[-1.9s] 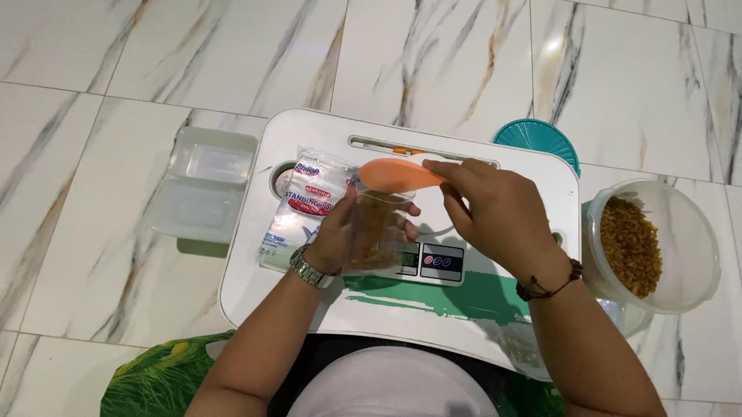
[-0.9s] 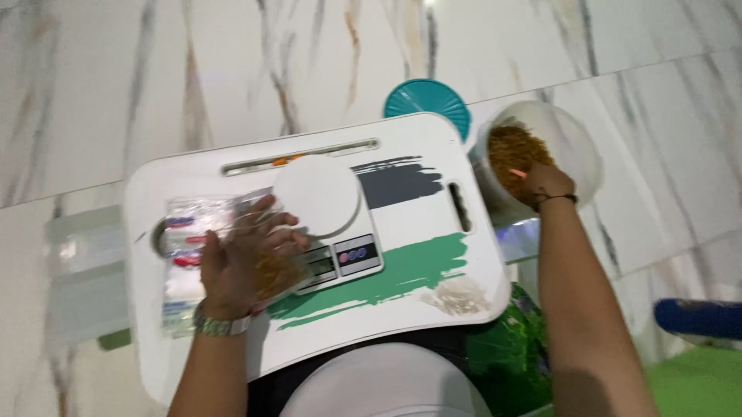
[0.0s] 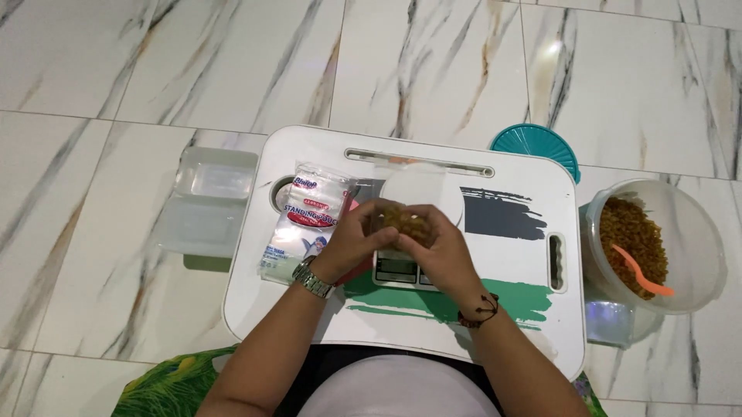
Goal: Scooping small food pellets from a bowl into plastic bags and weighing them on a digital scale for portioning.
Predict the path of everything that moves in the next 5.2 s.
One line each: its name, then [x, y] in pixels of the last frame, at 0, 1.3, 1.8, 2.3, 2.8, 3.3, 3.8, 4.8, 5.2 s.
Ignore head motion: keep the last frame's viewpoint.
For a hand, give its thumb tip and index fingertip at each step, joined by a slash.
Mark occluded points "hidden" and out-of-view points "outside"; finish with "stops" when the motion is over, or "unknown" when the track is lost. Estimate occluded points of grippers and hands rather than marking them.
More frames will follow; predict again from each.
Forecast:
clear plastic pouch: [405, 217] [421, 213] [419, 207] [408, 216] [413, 218] [418, 219] [420, 217] [415, 225] [410, 221]
left hand: [397, 234]/[399, 207] [396, 222]/[399, 229] [391, 218]/[395, 231] [396, 218]/[394, 210] [368, 192]/[379, 208] [375, 198]/[379, 221] [384, 201]/[376, 228] [391, 210]/[392, 216] [405, 220]/[390, 208]
right hand: [395, 241]/[402, 211] [432, 209]/[427, 199] [447, 218]/[452, 203] [423, 232]/[433, 217] [437, 228]/[434, 217] [443, 224]/[438, 215] [450, 221]/[445, 213] [443, 225]/[437, 219] [426, 231]/[433, 219]

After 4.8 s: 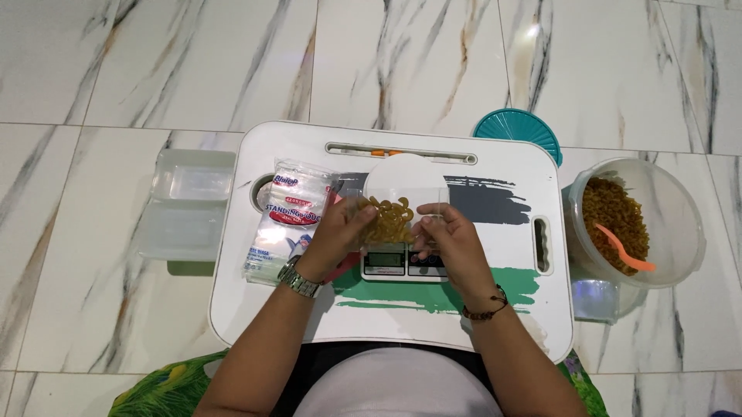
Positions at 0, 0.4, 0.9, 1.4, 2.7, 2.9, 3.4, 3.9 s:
clear plastic pouch: [398, 219] [392, 216] [416, 198] [414, 190] [422, 202] [409, 208] [391, 207] [390, 208]
left hand: [372, 206]/[374, 211] [386, 215]/[371, 204] [340, 189]/[337, 185] [310, 184]/[325, 186] [322, 183]/[334, 187] [356, 194]/[359, 186] [393, 215]/[379, 196] [384, 215]/[373, 197]
right hand: [424, 217]/[419, 211] [408, 224]/[414, 212] [439, 201]/[441, 193] [458, 186]/[471, 180] [456, 197]/[465, 196] [446, 204]/[457, 195] [409, 218]/[419, 195] [409, 226]/[418, 194]

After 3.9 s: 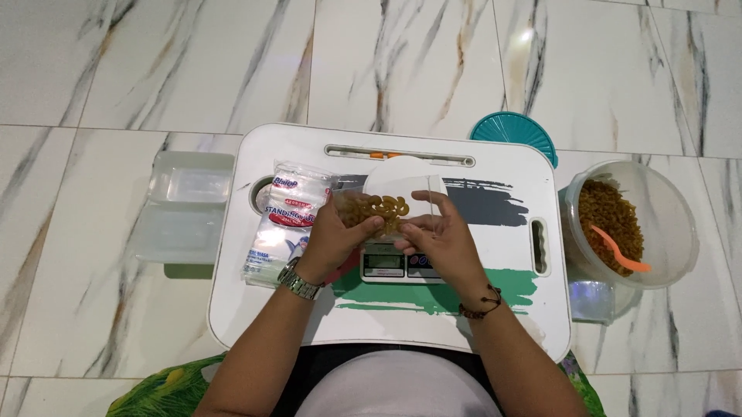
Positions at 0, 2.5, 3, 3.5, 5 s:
clear plastic pouch: [388, 210] [626, 398] [630, 403] [656, 415] hidden
printed pack of standing pouches: [286, 222] hidden hidden hidden [340, 234]
right hand: [407, 227]/[416, 196] [588, 384]/[613, 393] [591, 393]/[610, 402] [683, 356]/[690, 356] [391, 220]/[382, 213]

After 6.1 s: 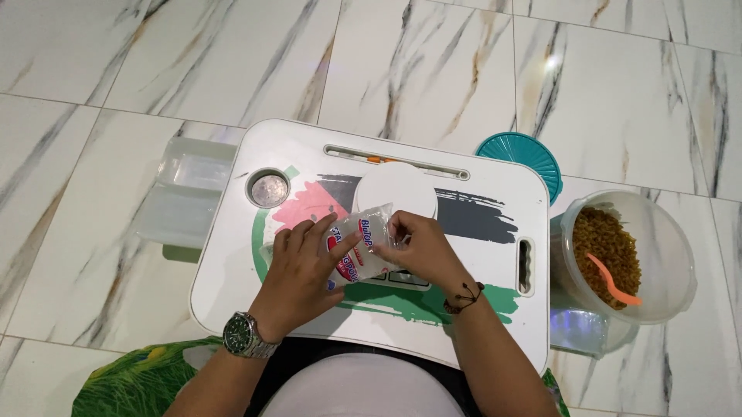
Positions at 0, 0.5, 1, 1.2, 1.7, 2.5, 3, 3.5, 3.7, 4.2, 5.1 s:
clear plastic pouch: hidden hidden [421, 206] [428, 195] [406, 204] [372, 225] [368, 220] [370, 216] [370, 215] [373, 207] [392, 236]
printed pack of standing pouches: [348, 248] [348, 246] [313, 228] [299, 214] [287, 217] stops
left hand: [340, 282]/[361, 231] [340, 280]/[358, 226] [319, 261]/[322, 203] [310, 246]/[298, 190] [333, 232]/[313, 200] [376, 226]/[375, 239] [372, 227]/[375, 238] [372, 224]/[373, 237] [374, 224]/[371, 237] [378, 225]/[372, 238] [392, 248]/[397, 207]
right hand: [376, 252]/[392, 244] [386, 239]/[389, 239] [468, 185]/[463, 189] [472, 186]/[468, 188] [432, 200]/[432, 197] [384, 234]/[379, 228] [379, 232]/[378, 228] [385, 226]/[382, 245] [387, 225]/[388, 249] [389, 232]/[386, 234] [394, 244]/[394, 235]

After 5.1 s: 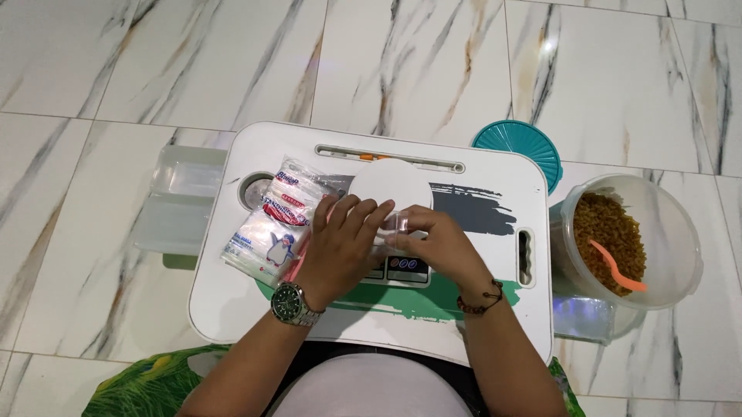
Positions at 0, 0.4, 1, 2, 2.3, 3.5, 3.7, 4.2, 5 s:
orange plastic scoop: [616, 270] [616, 270] [616, 270] [632, 242] [610, 237] [641, 226] [638, 225] [631, 228] [443, 160]
clear plastic pouch: [387, 232] [372, 228] [404, 252] [332, 220] [332, 216] [323, 213] [323, 213] [342, 223] [337, 236]
left hand: [388, 244]/[390, 203] [350, 224]/[352, 196] [401, 266]/[409, 222] [297, 193]/[349, 171] [300, 188]/[354, 169] [292, 189]/[346, 167] [291, 188]/[347, 167] [308, 193]/[353, 160] [327, 196]/[361, 170]
right hand: [389, 240]/[389, 231] [389, 247]/[392, 218] [402, 268]/[404, 237] [623, 240]/[619, 259] [621, 258]/[619, 248] [649, 257]/[641, 250] [646, 256]/[635, 250] [649, 254]/[642, 254] [495, 177]/[484, 172]

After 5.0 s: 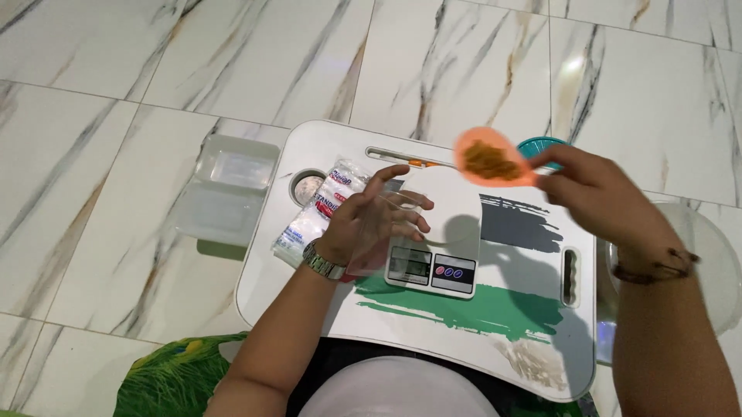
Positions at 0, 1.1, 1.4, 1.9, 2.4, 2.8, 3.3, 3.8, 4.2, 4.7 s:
orange plastic scoop: [494, 160] [428, 149] [603, 153] [643, 244] [624, 237] [633, 233] [636, 183] [424, 157] [397, 167] [608, 153]
left hand: [375, 189]/[407, 166] [351, 179]/[399, 160] [351, 184]/[400, 160] [357, 175]/[403, 152] [356, 176]/[401, 152] [358, 176]/[404, 152] [358, 181]/[399, 161] [362, 180]/[403, 166] [353, 175]/[405, 173] [355, 182]/[401, 160]
right hand: [542, 180]/[529, 174] [481, 172]/[468, 150] [621, 202]/[617, 182] [649, 272]/[651, 261] [642, 262]/[630, 259] [655, 262]/[642, 257] [671, 229]/[656, 211] [490, 175]/[470, 161] [456, 181]/[438, 159] [627, 207]/[628, 179]

